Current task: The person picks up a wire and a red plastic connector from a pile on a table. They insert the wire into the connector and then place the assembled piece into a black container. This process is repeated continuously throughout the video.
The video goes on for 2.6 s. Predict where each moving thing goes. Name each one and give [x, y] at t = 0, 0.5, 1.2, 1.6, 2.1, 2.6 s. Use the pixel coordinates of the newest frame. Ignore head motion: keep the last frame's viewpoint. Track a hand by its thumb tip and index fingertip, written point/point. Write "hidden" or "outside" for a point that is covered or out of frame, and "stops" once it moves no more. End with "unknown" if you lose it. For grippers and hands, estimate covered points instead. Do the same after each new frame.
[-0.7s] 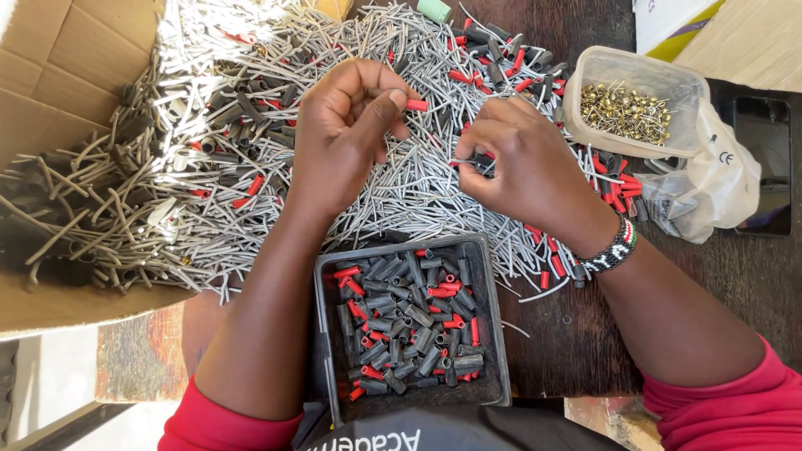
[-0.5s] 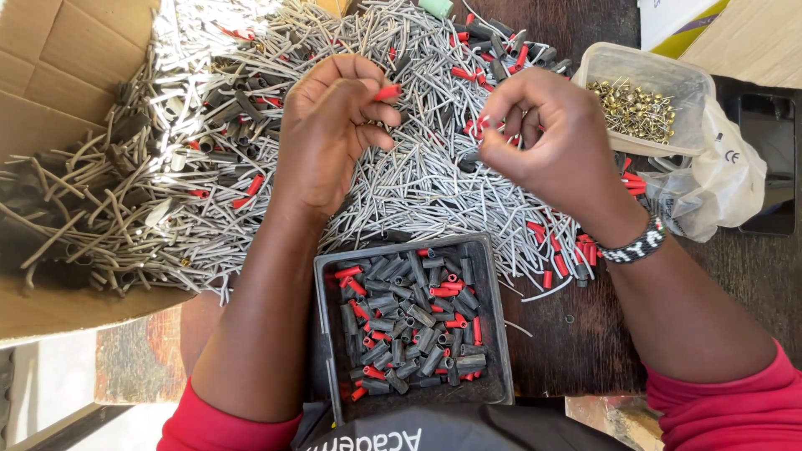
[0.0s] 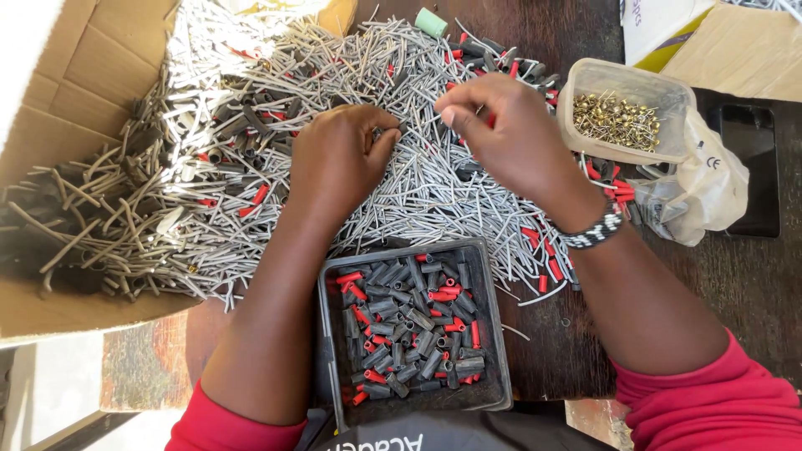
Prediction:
red plastic connector: hidden hidden hidden hidden [422, 115] [416, 252]
black plastic connector: hidden [397, 137] [389, 130] [428, 143] [434, 146] hidden
handful of black and red connectors: [486, 116] [446, 137] [452, 151] [447, 167] [447, 161] [434, 249]
left hand: [398, 132]/[399, 126] [394, 148]/[395, 135] [381, 135]/[390, 143] [440, 147]/[428, 142] [405, 138]/[455, 80] [389, 129]/[397, 118]
right hand: [445, 114]/[438, 113] [445, 145]/[436, 133] [441, 142]/[426, 119] [440, 114]/[413, 131] [461, 107]/[425, 108] [415, 223]/[387, 244]

